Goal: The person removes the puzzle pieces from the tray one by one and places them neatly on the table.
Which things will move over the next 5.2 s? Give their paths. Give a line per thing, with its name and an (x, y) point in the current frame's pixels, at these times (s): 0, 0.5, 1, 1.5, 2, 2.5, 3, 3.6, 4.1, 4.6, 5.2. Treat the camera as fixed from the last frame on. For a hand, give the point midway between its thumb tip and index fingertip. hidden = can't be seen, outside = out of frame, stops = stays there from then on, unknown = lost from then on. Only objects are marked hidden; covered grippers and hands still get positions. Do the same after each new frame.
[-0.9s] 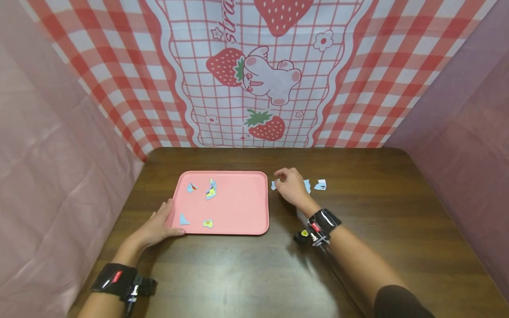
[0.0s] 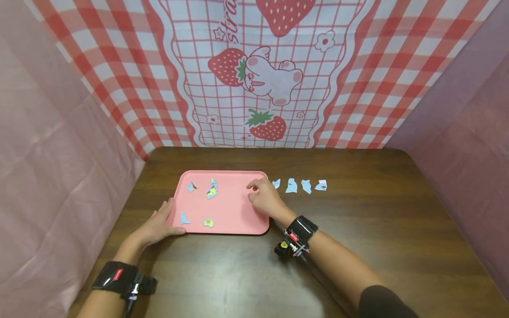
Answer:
small yellow-green puzzle piece: (209, 223) (209, 223) (209, 223) (209, 223) (208, 222) (212, 221) (252, 196) (316, 176) (334, 182) stops
right hand: (254, 192) (234, 209) (219, 215) (217, 217) (215, 222) (218, 220) (256, 195) (320, 173) (339, 178) (343, 181) (326, 173)

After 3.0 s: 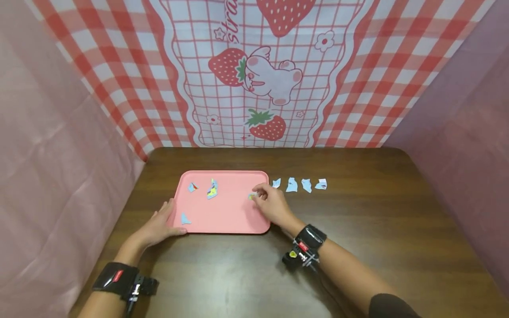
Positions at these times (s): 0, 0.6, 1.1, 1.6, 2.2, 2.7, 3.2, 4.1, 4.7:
small yellow-green puzzle piece: (253, 195) (316, 175) (334, 181) stops
right hand: (257, 194) (320, 172) (338, 177) (342, 180) (326, 172) (278, 176) (243, 181) (223, 185) (217, 186)

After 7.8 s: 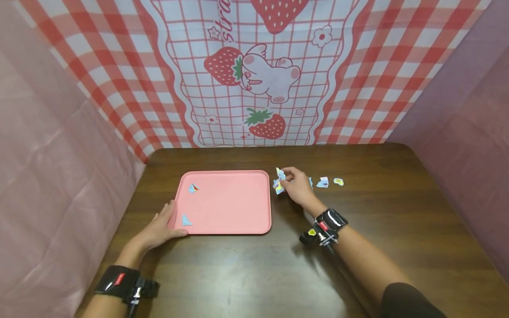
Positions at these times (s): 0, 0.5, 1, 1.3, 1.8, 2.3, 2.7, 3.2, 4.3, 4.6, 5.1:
large blue and yellow puzzle piece: (280, 181) (299, 181) (311, 181) (318, 180) (328, 180) (338, 182) (347, 183) (351, 184) stops
right hand: (285, 176) (305, 176) (317, 175) (325, 175) (334, 176) (345, 177) (354, 178) (358, 179) stops

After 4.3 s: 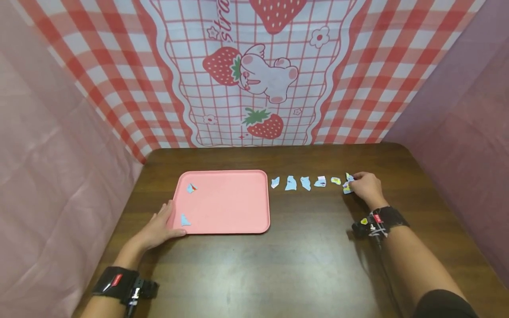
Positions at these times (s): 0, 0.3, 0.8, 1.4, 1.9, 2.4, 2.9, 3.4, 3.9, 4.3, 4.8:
right hand: (355, 180) (355, 180) (356, 179) (356, 180) (360, 181) (354, 176) (342, 173) (329, 174) (317, 176) (310, 176) (298, 176)

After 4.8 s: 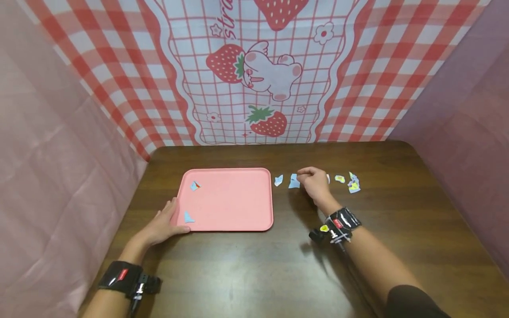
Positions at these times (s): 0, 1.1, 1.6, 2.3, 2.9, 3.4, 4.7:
right hand: (301, 174) (273, 174) (262, 174) (244, 177) (232, 180) (215, 185) (211, 191)

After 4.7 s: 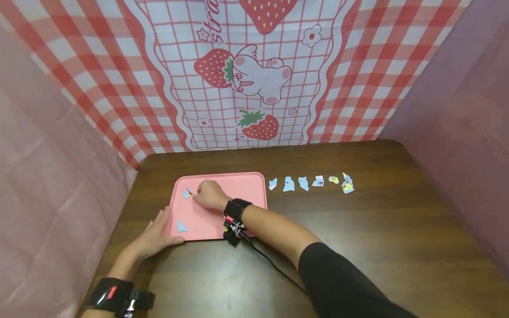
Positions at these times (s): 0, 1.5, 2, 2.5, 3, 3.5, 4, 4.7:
small blue puzzle piece with a dark red edge: (187, 193) (185, 194) (195, 192) (210, 201) (223, 196) (234, 195) (253, 192) (281, 189)
right hand: (204, 197) (196, 193) (203, 191) (216, 198) (229, 193) (244, 194) (262, 191) (288, 187)

